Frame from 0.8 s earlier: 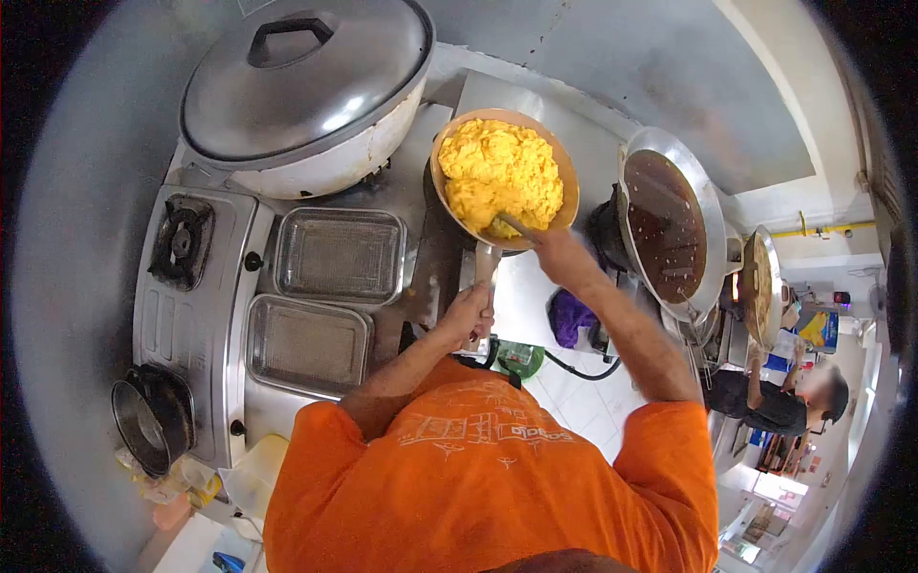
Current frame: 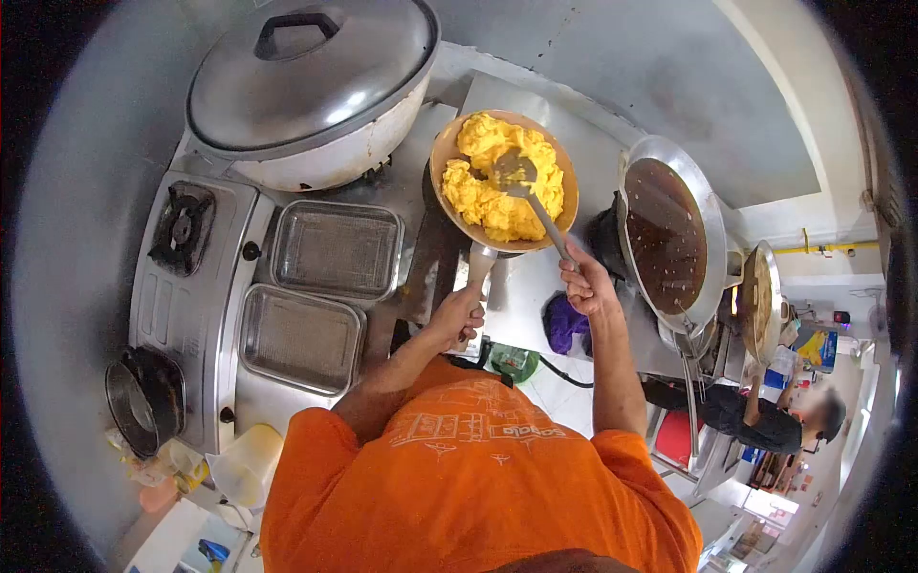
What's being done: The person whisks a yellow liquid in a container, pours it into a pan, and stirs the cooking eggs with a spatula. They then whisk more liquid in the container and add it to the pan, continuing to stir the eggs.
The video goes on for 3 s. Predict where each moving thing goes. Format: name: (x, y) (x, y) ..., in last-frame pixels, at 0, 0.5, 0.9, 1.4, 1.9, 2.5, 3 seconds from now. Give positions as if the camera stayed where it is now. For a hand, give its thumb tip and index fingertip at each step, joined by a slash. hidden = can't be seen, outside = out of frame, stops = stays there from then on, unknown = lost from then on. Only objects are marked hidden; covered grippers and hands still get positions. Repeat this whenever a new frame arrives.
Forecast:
grey slotted spatula: (538, 208) (568, 200) (510, 203) (524, 260) stops
rectangular metal tray: (301, 340) (301, 340) (301, 340) (301, 340) (301, 340) (301, 342) (315, 388)
left hand: (478, 281)/(483, 301) (478, 282)/(482, 302) (476, 283)/(482, 300) (467, 278)/(464, 275) (526, 295)/(497, 288) (322, 375)/(296, 395) (305, 426)/(286, 434)
right hand: (573, 247)/(561, 238) (606, 245)/(596, 231) (536, 217)/(526, 212) (519, 293)/(522, 264) (464, 292)/(456, 286) (525, 294)/(528, 299) (523, 288)/(533, 296)

